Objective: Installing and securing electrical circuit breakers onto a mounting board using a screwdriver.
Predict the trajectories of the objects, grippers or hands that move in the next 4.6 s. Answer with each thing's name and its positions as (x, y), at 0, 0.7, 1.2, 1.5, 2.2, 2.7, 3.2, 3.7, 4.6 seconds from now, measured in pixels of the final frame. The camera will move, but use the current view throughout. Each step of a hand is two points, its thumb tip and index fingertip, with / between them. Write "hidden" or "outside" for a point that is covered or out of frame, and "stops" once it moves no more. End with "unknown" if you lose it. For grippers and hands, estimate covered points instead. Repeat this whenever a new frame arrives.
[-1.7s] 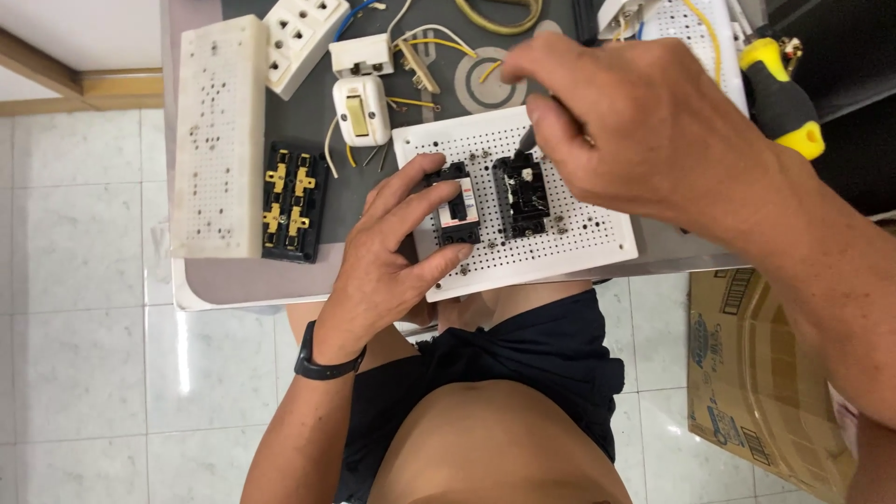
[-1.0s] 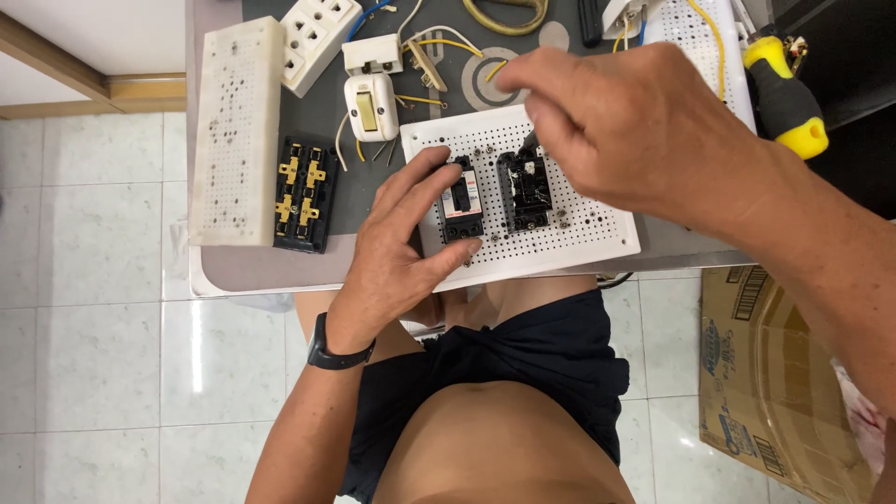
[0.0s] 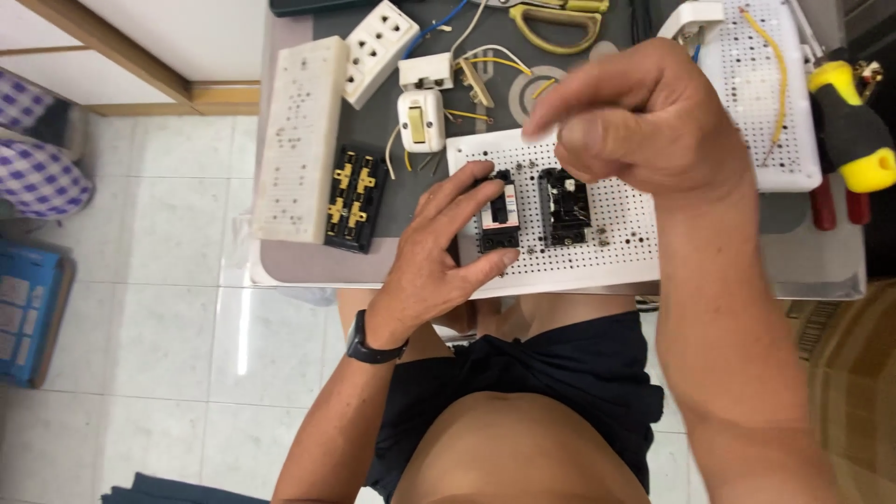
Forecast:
dark screwdriver with blue cap: (591, 137) (615, 109) (607, 103) (602, 99) (595, 129) (575, 137) hidden hidden (650, 139)
left hand: (514, 254)/(504, 186) (572, 167)/(579, 144) (556, 169)/(564, 148) (573, 162)/(577, 146) (568, 254)/(540, 141) (560, 258)/(554, 142) (548, 262)/(543, 147) (550, 253)/(541, 170) (571, 252)/(559, 148)
right hand: (573, 112)/(532, 81) (578, 53)/(546, 32) (559, 63)/(537, 34) (537, 68)/(521, 59) (583, 97)/(587, 99) (571, 140)/(556, 104) unknown

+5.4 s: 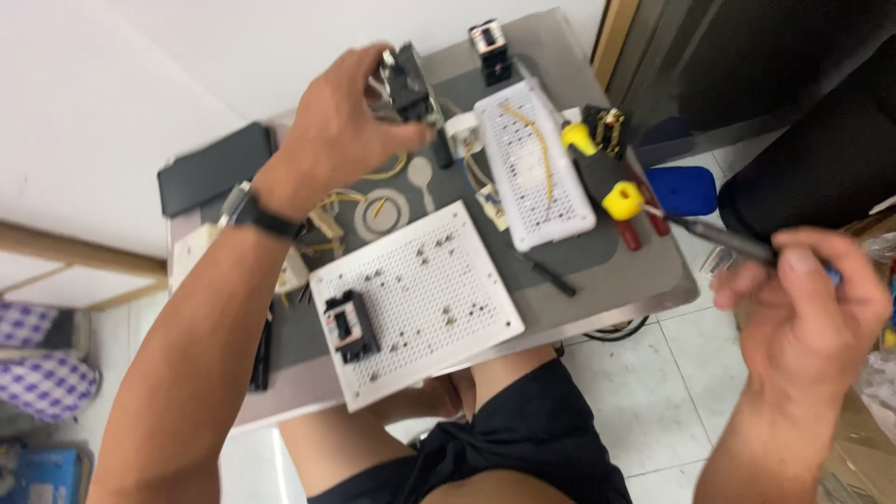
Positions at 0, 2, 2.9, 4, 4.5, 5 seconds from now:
dark screwdriver with blue cap: (749, 248) (407, 303) (155, 347) (136, 332) (161, 360) (85, 374)
left hand: (427, 131)/(383, 46) (371, 355)/(304, 291) (229, 394)/(225, 396) (240, 391)/(230, 384) (229, 390)/(228, 375) (231, 394)/(229, 378)
right hand: (782, 253)/(777, 241) (417, 278)/(417, 299) (129, 336)/(141, 326) (129, 347)/(114, 350) (131, 315)/(138, 331) (19, 365)/(115, 347)

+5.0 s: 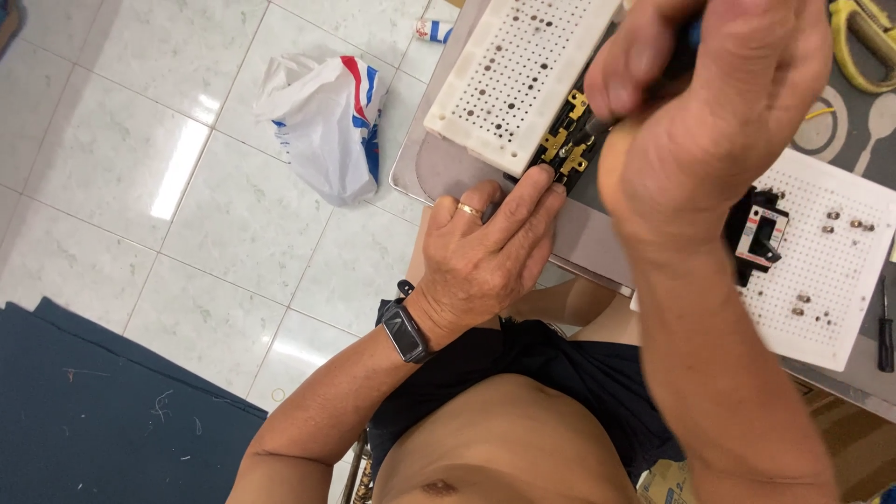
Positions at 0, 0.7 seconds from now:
dark screwdriver with blue cap: (651, 77) (668, 102)
right hand: outside/(672, 60) outside/(709, 23)

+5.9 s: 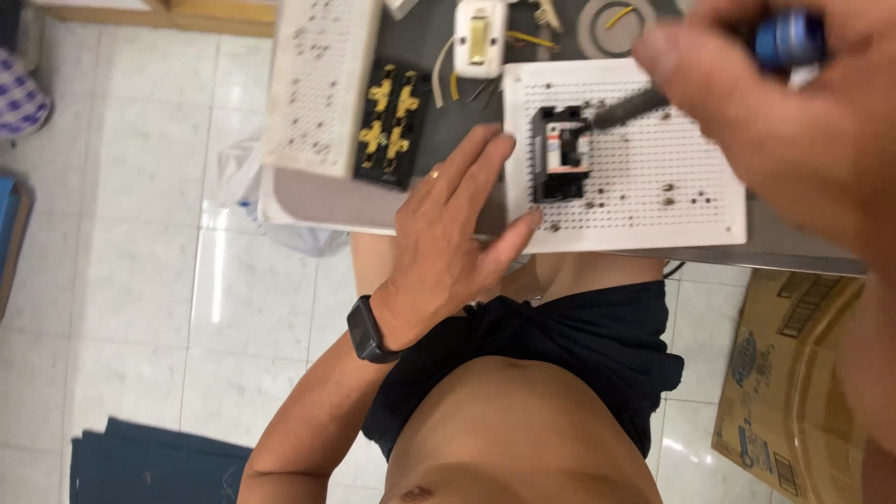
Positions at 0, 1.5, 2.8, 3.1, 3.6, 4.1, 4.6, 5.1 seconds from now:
dark screwdriver with blue cap: (707, 73) (682, 186) hidden hidden hidden hidden (613, 182) (636, 183)
left hand: (536, 210)/(507, 141) (558, 214)/(547, 101) (552, 213)/(542, 98) (540, 196)/(539, 113) (537, 202)/(544, 108) (554, 214)/(540, 101) (553, 215)/(542, 99) (557, 215)/(533, 88)
right hand: (657, 49)/(695, 83) (628, 171)/(627, 150) (602, 128)/(577, 118) (572, 181)/(547, 204) (595, 186)/(607, 178) (600, 174)/(583, 132) (613, 153)/(599, 134) (615, 187)/(611, 137)

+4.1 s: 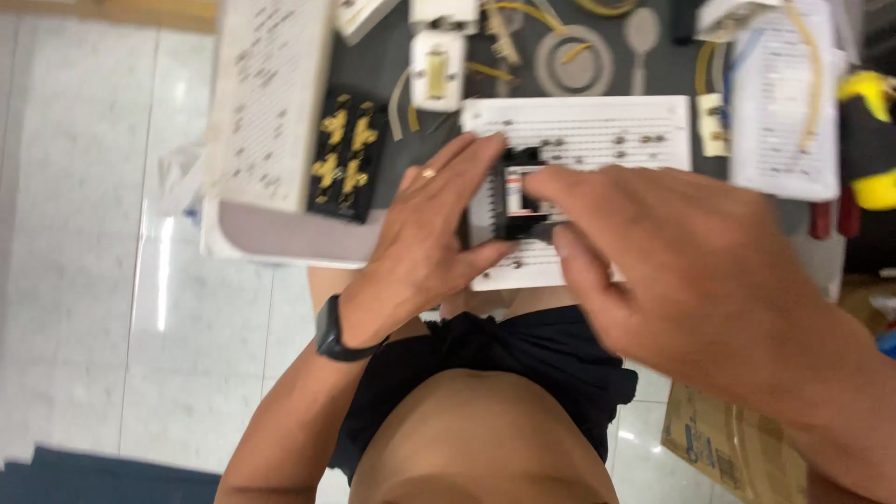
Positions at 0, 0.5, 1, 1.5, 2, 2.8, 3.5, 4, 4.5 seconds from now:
dark screwdriver with blue cap: hidden (568, 233) (590, 234) (576, 248) (583, 235) (556, 243) (573, 238) (575, 233) (652, 203)
right hand: (555, 229)/(539, 189) (569, 205)/(555, 184) (571, 236)/(567, 187) (582, 241)/(557, 199) (574, 255)/(557, 191) (574, 255)/(538, 206) (575, 251)/(542, 185) (592, 233)/(536, 187) (663, 194)/(632, 167)

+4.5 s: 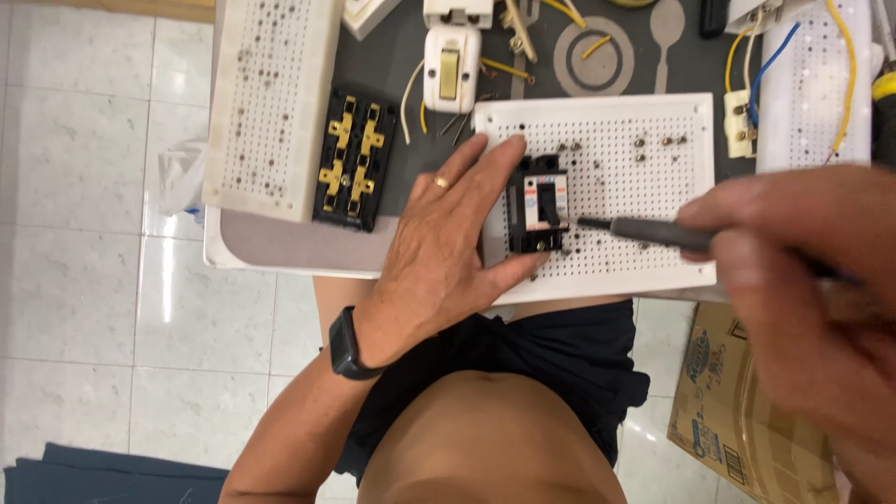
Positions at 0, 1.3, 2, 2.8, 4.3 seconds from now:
dark screwdriver with blue cap: (693, 238) hidden (586, 121) (569, 157) hidden
left hand: (541, 257)/(515, 144) (541, 259)/(517, 143) (538, 268)/(521, 145) (532, 268)/(509, 151) (529, 274)/(498, 151)
right hand: (706, 228)/(670, 197) (589, 55)/(553, 13) (509, 90)/(569, 24) (574, 119)/(546, 88) (566, 136)/(542, 105)

